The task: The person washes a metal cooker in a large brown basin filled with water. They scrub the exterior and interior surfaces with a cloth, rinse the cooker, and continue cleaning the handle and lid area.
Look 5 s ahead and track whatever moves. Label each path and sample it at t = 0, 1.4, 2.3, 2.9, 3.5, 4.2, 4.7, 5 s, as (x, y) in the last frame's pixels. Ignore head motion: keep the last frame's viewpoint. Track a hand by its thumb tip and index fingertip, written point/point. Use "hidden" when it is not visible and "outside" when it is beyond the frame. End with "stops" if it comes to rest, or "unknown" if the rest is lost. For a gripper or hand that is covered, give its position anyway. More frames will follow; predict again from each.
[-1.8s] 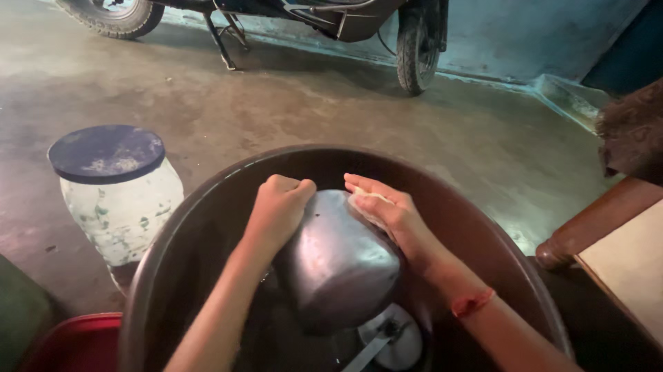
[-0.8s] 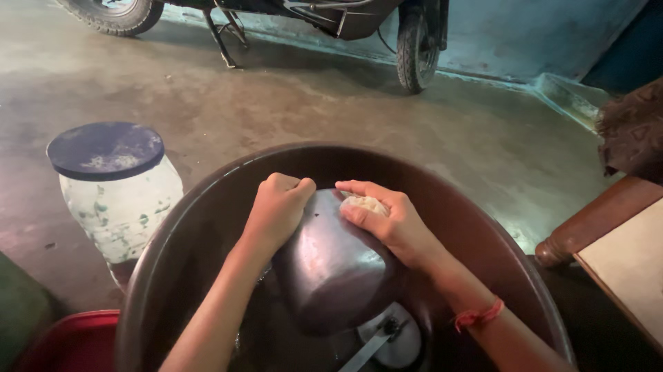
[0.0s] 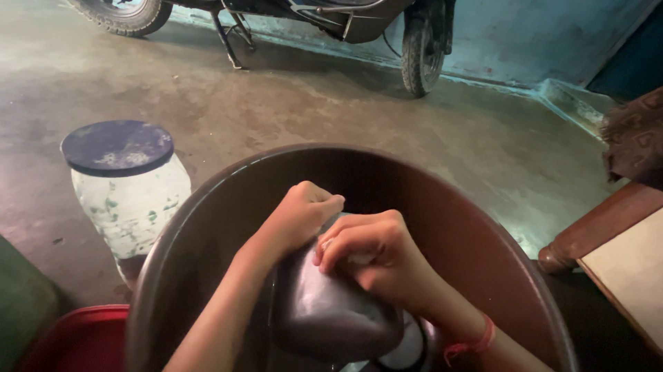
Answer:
metal pressure cooker pot: (334, 295) (341, 291) (359, 294) (348, 246) (333, 226) (324, 244) (304, 227) (310, 240)
off-white washing cloth: (357, 256) (358, 247) (354, 235) hidden hidden hidden (332, 228) (264, 290)
left hand: (339, 200)/(315, 221) (339, 195)/(321, 220) (360, 197)/(346, 219) (316, 183)/(305, 201) (282, 180)/(271, 202) (281, 178)/(267, 201) (277, 172)/(268, 198) (283, 180)/(279, 209)
right hand: (335, 265)/(323, 269) (332, 254)/(324, 241) (353, 249)/(328, 247) (286, 303)/(280, 280) (293, 272)/(288, 266) (283, 349)/(263, 327) (326, 247)/(311, 220) (267, 320)/(249, 303)

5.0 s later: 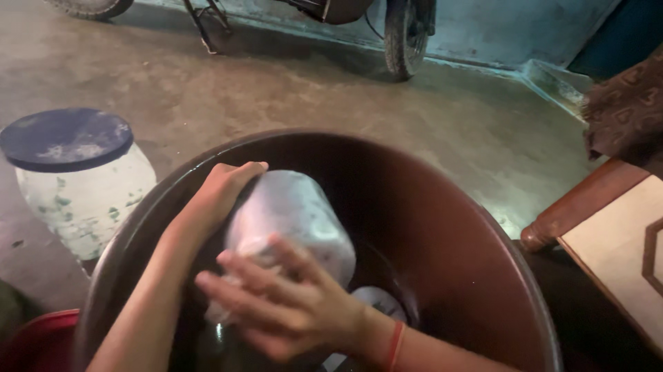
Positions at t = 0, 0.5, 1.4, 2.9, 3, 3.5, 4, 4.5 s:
metal pressure cooker pot: (290, 229) (311, 213) (297, 237) (288, 255) (288, 254) (314, 281) (312, 283) (309, 292)
off-white washing cloth: (236, 284) (377, 159) (319, 212) (262, 323) (263, 318) hidden hidden hidden
left hand: (258, 168)/(256, 198) (295, 163)/(292, 190) (287, 166)/(282, 197) (261, 225)/(278, 210) (265, 225)/(278, 216) (303, 254)/(305, 236) (329, 239)/(319, 240) (331, 249)/(325, 244)
right hand: (241, 316)/(220, 299) (371, 167)/(361, 167) (317, 214)/(306, 194) (253, 316)/(264, 296) (271, 316)/(252, 286) (320, 343)/(316, 332) (319, 326)/(297, 319) (303, 320)/(296, 305)

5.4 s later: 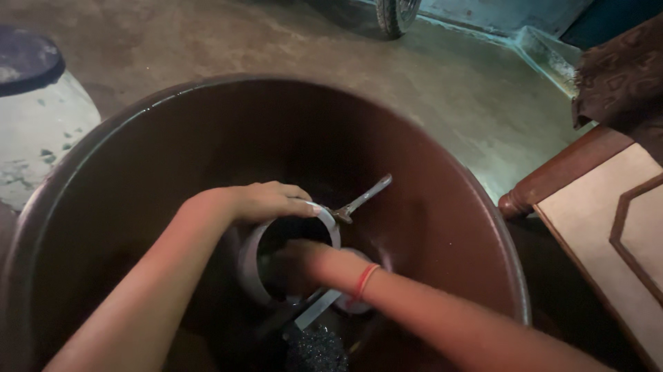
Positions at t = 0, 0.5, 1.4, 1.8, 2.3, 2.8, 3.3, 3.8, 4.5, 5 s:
metal pressure cooker pot: (288, 253) (289, 256) (284, 251) (277, 252) (271, 251) (272, 250) (274, 260) (278, 255) (269, 275) (271, 272)
off-white washing cloth: hidden hidden (271, 257) (282, 290) (286, 303) (274, 290) (310, 312) (284, 306) (302, 240) (268, 195)
left hand: (312, 211)/(307, 205) (322, 219)/(319, 212) (308, 204)/(305, 204) (295, 227)/(306, 203) (301, 221)/(304, 208) (301, 216)/(299, 204) (299, 232)/(307, 219) (301, 222)/(306, 209) (254, 233)/(275, 226) (253, 224)/(265, 222)
right hand: (291, 290)/(291, 283) (293, 275)/(297, 253) (259, 226)/(244, 235) (299, 294)/(293, 292) (280, 317)/(271, 297) (241, 276)/(241, 228) (268, 314)/(254, 306) (265, 305)/(250, 291) (262, 204)/(256, 213) (269, 208)/(271, 201)

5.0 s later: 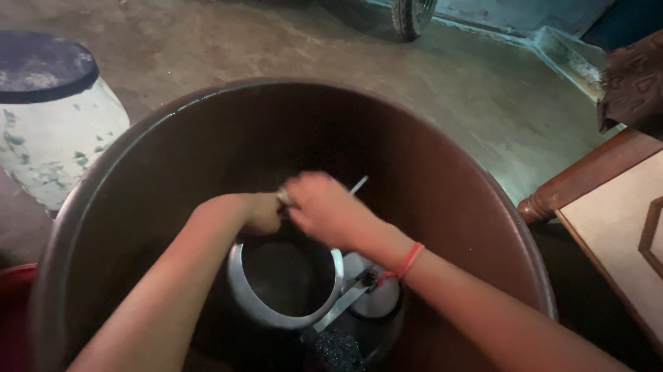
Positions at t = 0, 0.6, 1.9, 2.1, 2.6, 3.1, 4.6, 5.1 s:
metal pressure cooker pot: (286, 274) (255, 253) (273, 266) (274, 265) (268, 265) (272, 266) (278, 256) (277, 255)
off-white washing cloth: (285, 197) (376, 214) (364, 155) (377, 149) (321, 205) (320, 204) (341, 221) (347, 248)
left hand: (269, 226)/(280, 224) (255, 204)/(283, 202) (311, 256)/(321, 228) (308, 251)/(315, 222) (293, 247)/(311, 224) (296, 246)/(304, 227) (313, 219)/(309, 200) (313, 223)/(307, 205)
right hand: (286, 211)/(288, 203) (332, 191)/(348, 209) (359, 109)/(346, 125) (379, 100)/(365, 111) (310, 201)/(309, 207) (308, 197)/(309, 206) (348, 225)/(346, 217) (355, 247)/(341, 239)

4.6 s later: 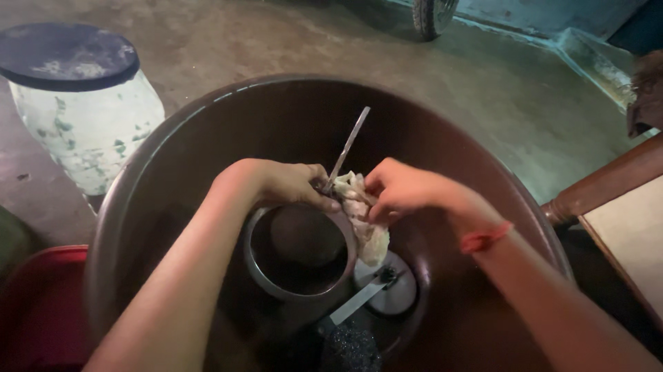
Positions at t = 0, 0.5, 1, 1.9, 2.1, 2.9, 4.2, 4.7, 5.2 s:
metal pressure cooker pot: (300, 248) (300, 246) (314, 247) (318, 252) (315, 253) (318, 256) (313, 250) stops
off-white washing cloth: (362, 217) (368, 243) (338, 232) (305, 267) (298, 253) hidden (321, 282) (317, 277) (302, 272)
left hand: (337, 212)/(331, 195) (337, 216)/(329, 199) (331, 197)/(323, 186) (340, 214)/(324, 202) (339, 214)/(319, 208) (344, 218)/(327, 204) (333, 212)/(317, 186) stops
right hand: (369, 221)/(367, 213) (377, 242)/(363, 234) (349, 226)/(355, 220) (322, 289)/(319, 277) (300, 268)/(294, 253) (321, 277)/(324, 268) (310, 281)/(296, 266) (309, 266)/(301, 266) (320, 283)/(316, 273)

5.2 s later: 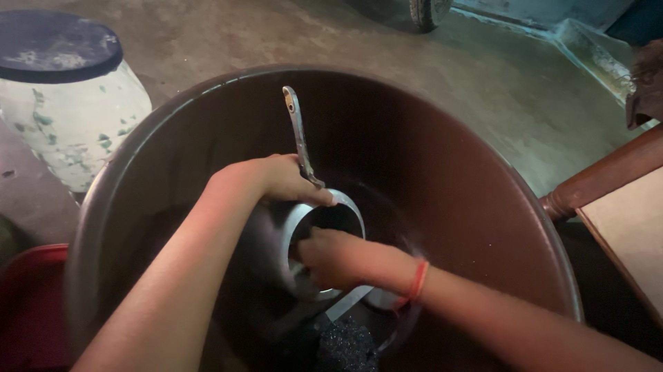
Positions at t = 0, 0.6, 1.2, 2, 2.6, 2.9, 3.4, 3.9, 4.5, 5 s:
off-white washing cloth: (297, 269) hidden hidden hidden hidden hidden (392, 238) (370, 221) (398, 138) (392, 122)
left hand: (331, 205)/(314, 178) (330, 208)/(314, 182) (332, 209)/(316, 183) (334, 210)/(316, 181) (334, 210)/(316, 182) (333, 208)/(314, 182) (326, 204)/(314, 185) (326, 202)/(310, 181) (329, 202)/(314, 188) (340, 234)/(339, 207)
right hand: (316, 279)/(312, 269) (300, 281)/(292, 267) (300, 281)/(308, 277) (301, 291)/(303, 282) (300, 281)/(304, 275) (300, 282)/(307, 280) (356, 250)/(348, 248) (370, 232)/(355, 208) (411, 124)/(391, 122) (390, 134)/(393, 98)

